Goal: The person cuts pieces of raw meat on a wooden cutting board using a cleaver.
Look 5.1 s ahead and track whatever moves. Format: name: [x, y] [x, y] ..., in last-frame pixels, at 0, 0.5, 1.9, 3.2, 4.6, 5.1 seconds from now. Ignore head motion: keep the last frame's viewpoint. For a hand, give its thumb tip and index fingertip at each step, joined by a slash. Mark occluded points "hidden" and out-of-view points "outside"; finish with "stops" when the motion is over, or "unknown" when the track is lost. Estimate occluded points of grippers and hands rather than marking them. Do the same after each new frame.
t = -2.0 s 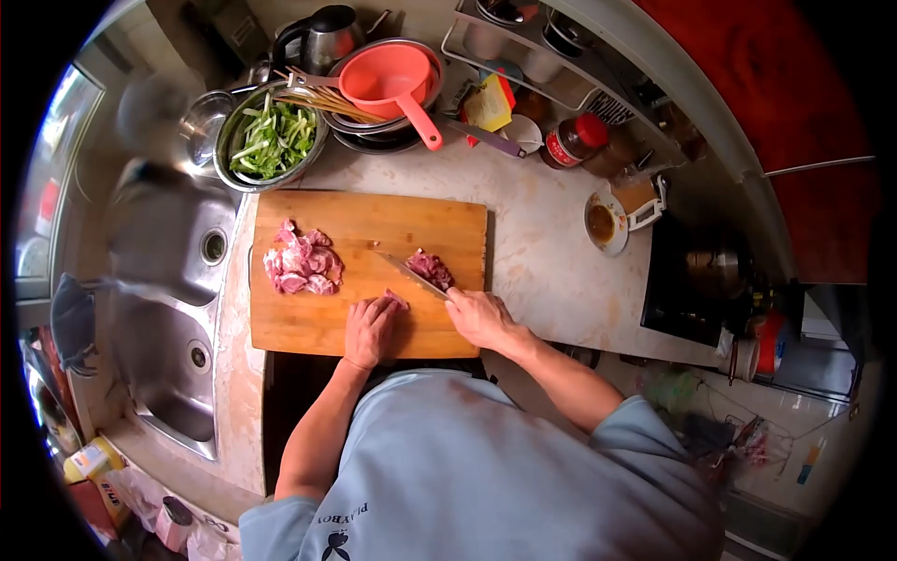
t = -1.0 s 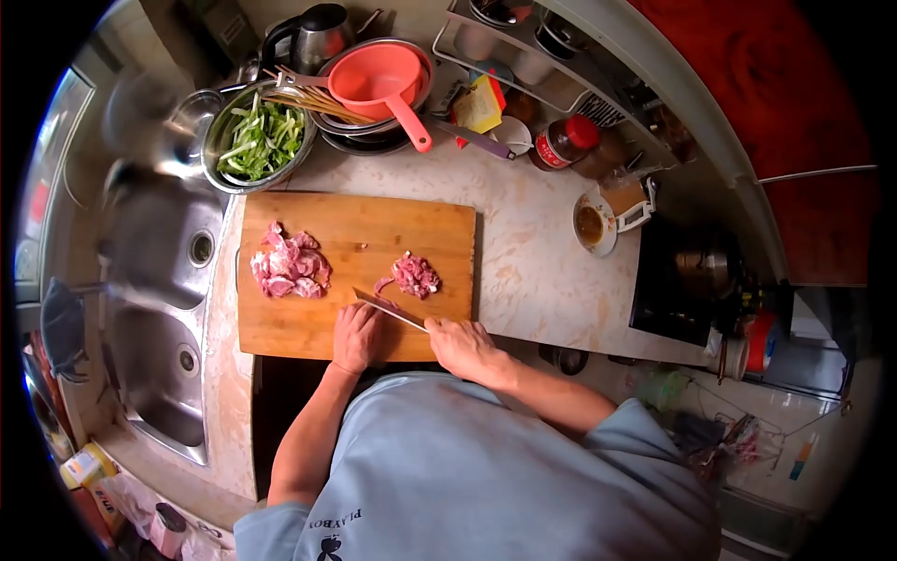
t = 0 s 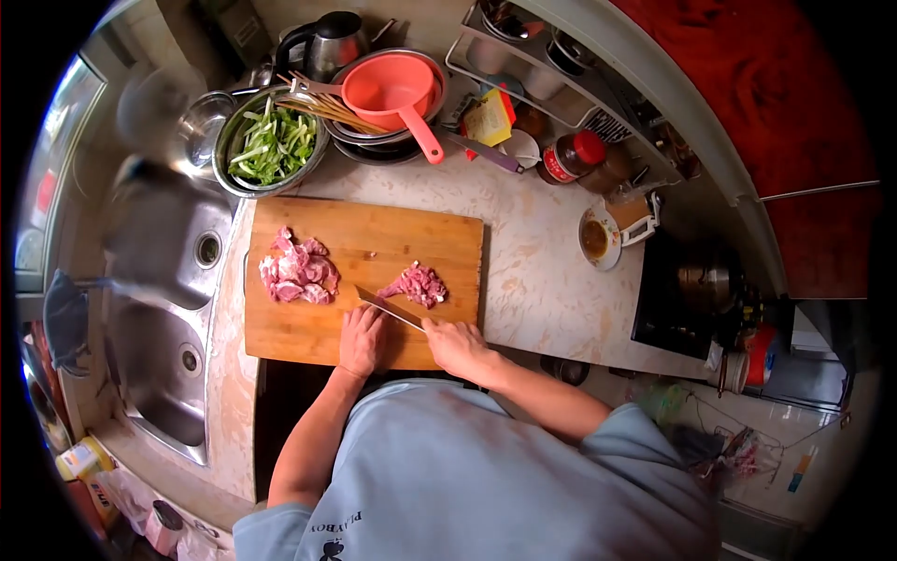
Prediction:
steel cleaver: [392, 309] [401, 323] [409, 310] [408, 298] [388, 297] [407, 314]
right hand: [436, 336]/[434, 333] [442, 352]/[443, 346] [444, 333]/[443, 328] [438, 327]/[445, 326] [416, 332]/[421, 329] [435, 345]/[442, 344]

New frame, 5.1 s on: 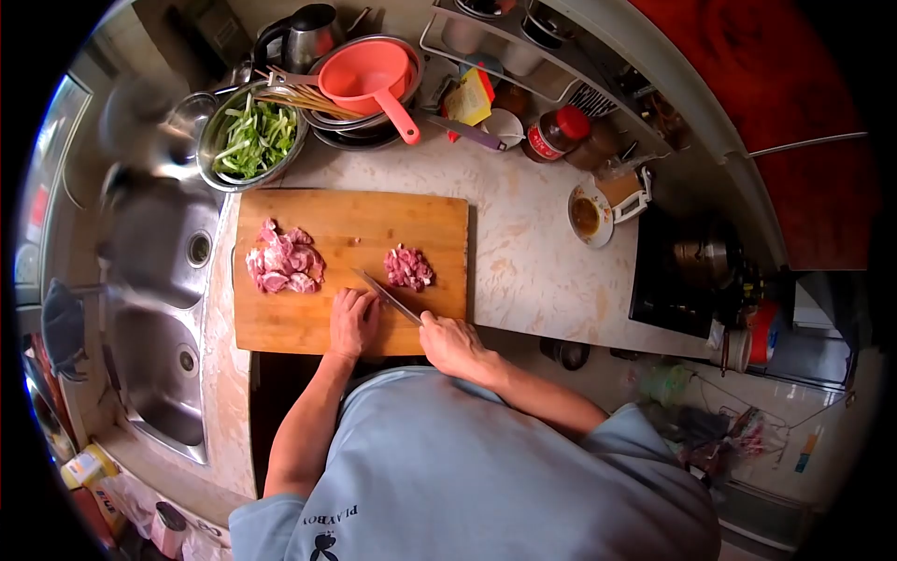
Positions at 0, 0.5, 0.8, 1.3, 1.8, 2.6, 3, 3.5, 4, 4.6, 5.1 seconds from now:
steel cleaver: [392, 299] [371, 282] [374, 282] [373, 274] [383, 298] [408, 276] [394, 271] [436, 280] [426, 285] [405, 295] [405, 297]
pink slice of raw meat: hidden hidden hidden hidden hidden [309, 284] [332, 276] [368, 297] [368, 297] [359, 297] [367, 300]
left hand: [376, 301]/[376, 295] [377, 301]/[376, 293] [363, 289]/[365, 282] [371, 294]/[372, 288] [319, 313]/[321, 300] [309, 279]/[311, 275] [332, 276]/[334, 266] [374, 234]/[366, 230] [369, 268]/[369, 256] [352, 297]/[346, 292] [357, 312]/[362, 295]
right hand: [422, 329]/[430, 328] [404, 315]/[406, 308] [403, 309]/[410, 306] [402, 298]/[410, 297] [411, 323]/[421, 323] [411, 307]/[417, 319] [399, 309]/[411, 319] [439, 320]/[448, 329] [439, 326]/[451, 335] [429, 332]/[442, 329] [426, 333]/[436, 328]

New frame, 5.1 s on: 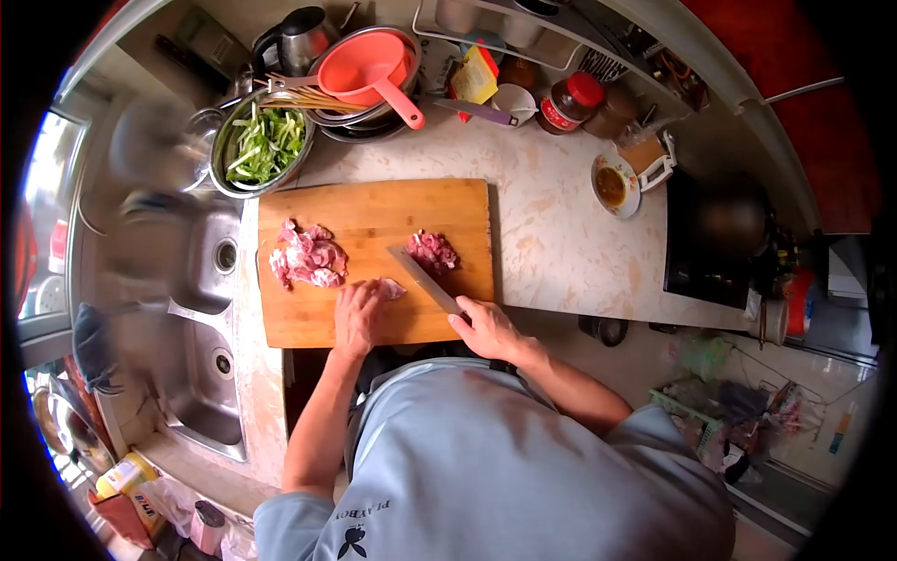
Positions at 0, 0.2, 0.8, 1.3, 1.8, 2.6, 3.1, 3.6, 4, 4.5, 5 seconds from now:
steel cleaver: [428, 283] [415, 284] [411, 303] [395, 287] [411, 302] [396, 299] [405, 298] [399, 300] [407, 301] [401, 295] [400, 302]
right hand: [451, 318]/[461, 312] [440, 320]/[447, 311] [452, 339]/[451, 327] [436, 326]/[437, 315] [450, 339]/[450, 329] [438, 336]/[436, 320] [443, 336]/[441, 319] [443, 336]/[441, 323] [445, 339]/[445, 325] [439, 326]/[438, 312] [439, 339]/[438, 323]

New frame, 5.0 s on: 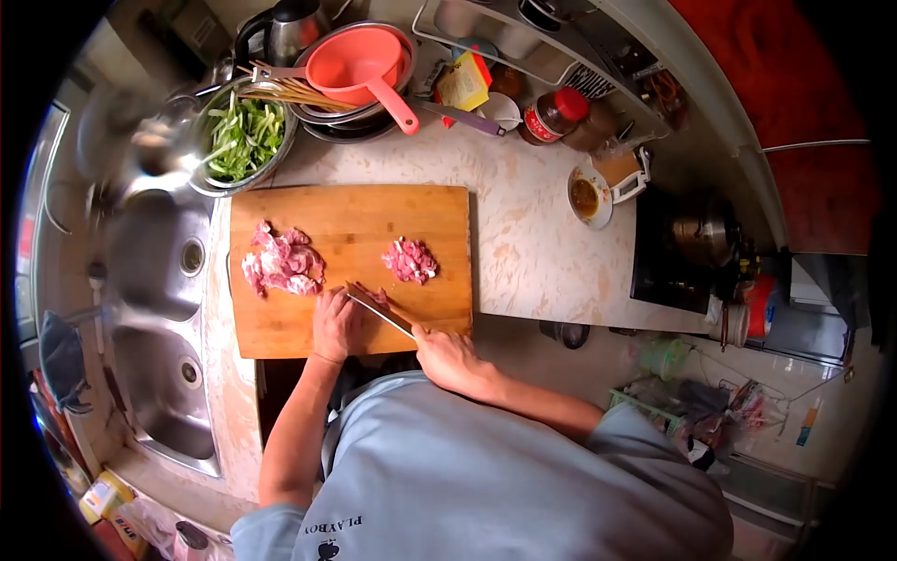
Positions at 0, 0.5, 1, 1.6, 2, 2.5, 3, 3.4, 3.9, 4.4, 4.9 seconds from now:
steel cleaver: [381, 311] [365, 291] [384, 314] [379, 309] [404, 272] [372, 309] [378, 310] [392, 295] [379, 312] [364, 295] [378, 316]
right hand: [422, 348]/[420, 332] [407, 325]/[404, 312] [428, 349]/[425, 338] [421, 347]/[416, 329] [430, 307]/[430, 290] [417, 348]/[416, 336] [420, 343]/[419, 332] [422, 330]/[423, 315] [420, 345]/[417, 332] [406, 325]/[405, 316] [424, 347]/[421, 337]

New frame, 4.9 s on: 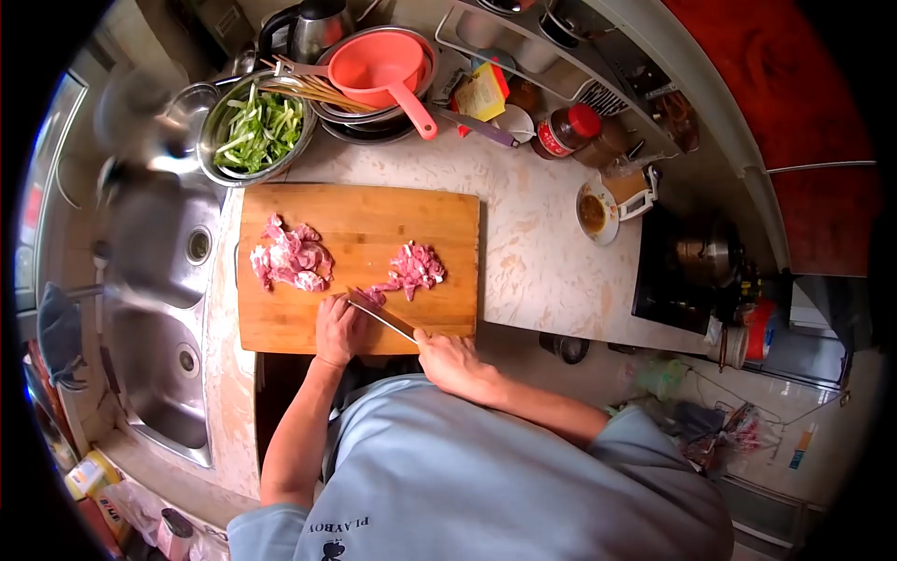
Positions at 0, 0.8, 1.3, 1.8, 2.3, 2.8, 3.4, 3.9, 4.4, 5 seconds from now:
steel cleaver: [384, 317] [406, 283] [377, 312] [403, 286] [381, 317] [399, 303] [380, 316] [387, 324] [368, 308] [395, 305]
pink slice of raw meat: [356, 307] [361, 297] [354, 305] [362, 301] [353, 309] [360, 301] [355, 309] [353, 312] [354, 308] [373, 301]
right hand: [427, 350]/[425, 341] [432, 321]/[433, 310] [422, 351]/[420, 339] [429, 327]/[430, 313] [422, 350]/[423, 336] [428, 335]/[429, 325] [420, 349]/[419, 338] [430, 354]/[426, 337] [408, 343]/[408, 334] [426, 337]/[429, 330]

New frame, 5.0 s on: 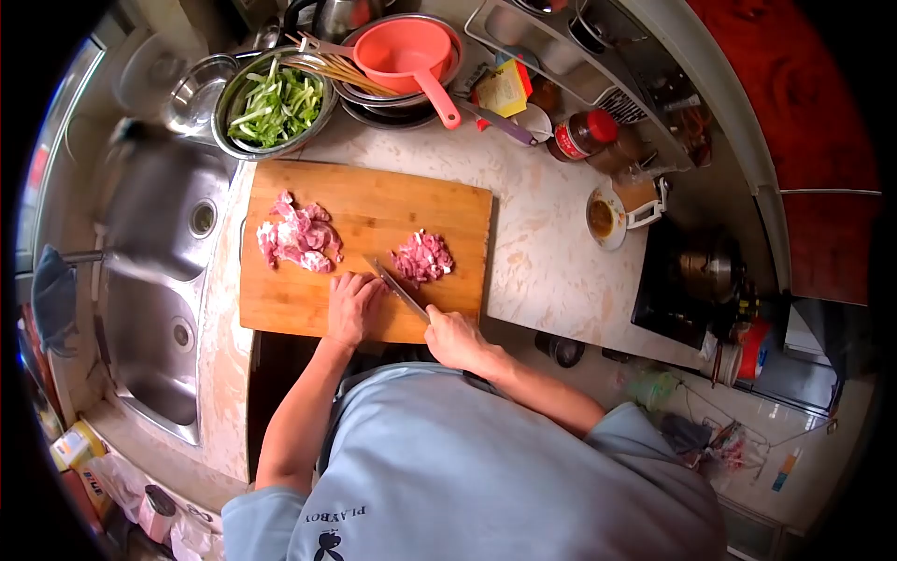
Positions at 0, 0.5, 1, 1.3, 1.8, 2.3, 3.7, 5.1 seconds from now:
steel cleaver: [401, 292] [408, 263] [411, 305] [392, 289] [403, 294] [388, 288] [412, 290] [420, 280]
fatty strip of raw meat: hidden hidden hidden hidden hidden hidden [293, 272] [375, 290]
left hand: [379, 290]/[382, 282] [378, 290]/[377, 282] [378, 296]/[380, 285] [377, 294]/[381, 286] [372, 292]/[375, 285] [372, 292]/[375, 286] [270, 282]/[281, 262] [353, 292]/[344, 291]
right hand: [430, 326]/[433, 320] [436, 296]/[440, 295] [447, 333]/[452, 331] [423, 320]/[426, 318] [440, 323]/[444, 323] [422, 319]/[427, 318] [435, 325]/[447, 323] [448, 318]/[456, 308]

